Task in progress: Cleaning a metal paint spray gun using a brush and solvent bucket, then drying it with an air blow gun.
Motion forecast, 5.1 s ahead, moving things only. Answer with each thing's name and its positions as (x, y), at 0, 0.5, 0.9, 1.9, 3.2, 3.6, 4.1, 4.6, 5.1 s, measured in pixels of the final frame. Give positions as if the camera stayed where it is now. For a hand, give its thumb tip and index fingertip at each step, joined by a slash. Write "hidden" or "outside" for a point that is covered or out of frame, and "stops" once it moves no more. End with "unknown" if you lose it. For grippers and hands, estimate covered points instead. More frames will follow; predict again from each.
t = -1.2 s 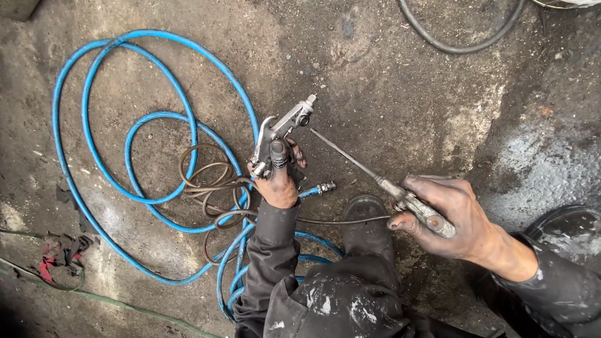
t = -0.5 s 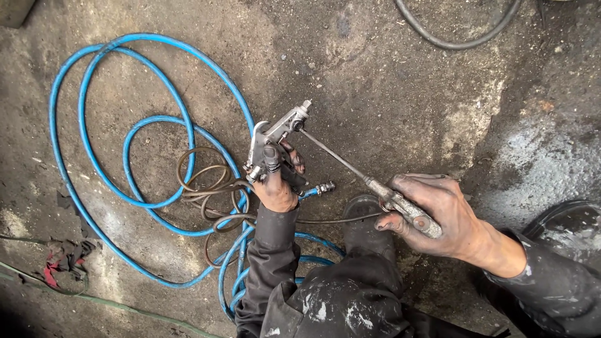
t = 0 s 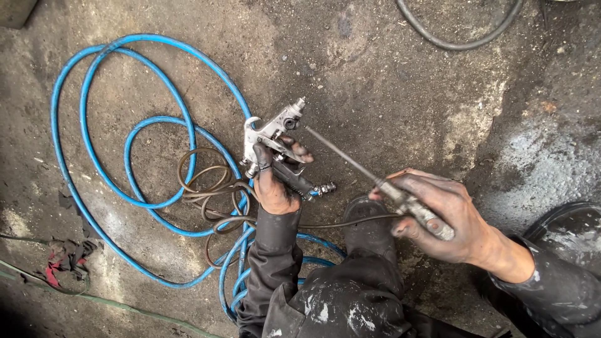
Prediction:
long-nozzle air blow gun: (396, 195) (402, 210) (398, 201) (392, 194) (409, 192) (413, 193) (398, 187) (392, 182) (389, 179)
left hand: (255, 148)/(287, 142) (253, 157)/(281, 149) (260, 152)/(282, 147) (260, 151)/(279, 144) (247, 151)/(276, 153) (244, 150)/(278, 154) (259, 139)/(275, 132) (268, 140)/(270, 121) (269, 138)/(273, 121)
right hand: (391, 228)/(381, 197) (400, 245)/(393, 201) (398, 233)/(395, 198) (390, 221)/(399, 213) (408, 224)/(406, 180) (411, 229)/(408, 188) (395, 214)/(401, 206) (388, 204)/(395, 200) (384, 202)/(397, 200)

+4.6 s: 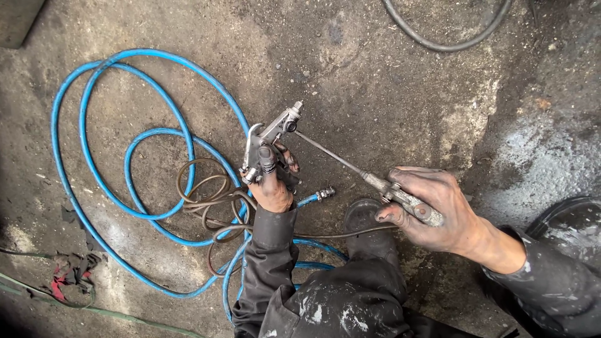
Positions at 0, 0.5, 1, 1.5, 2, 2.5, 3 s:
metal paint spray gun: (268, 139) (269, 139) (272, 139) (271, 137) (274, 126) (244, 95) (272, 116)
long-nozzle air blow gun: (385, 188) (383, 184) (380, 182) (379, 182) (383, 188) (372, 196) (382, 176)
left hand: (262, 150)/(264, 131) (263, 148)/(267, 131) (266, 145)/(271, 129) (265, 146)/(272, 131) (258, 126)/(285, 120) (243, 110)/(254, 80) (292, 130)/(295, 123)
right hand: (382, 210)/(389, 205) (378, 208)/(392, 205) (376, 206)/(389, 203) (374, 205)/(388, 202) (375, 207)/(376, 189) (370, 223)/(360, 188) (377, 206)/(370, 171)

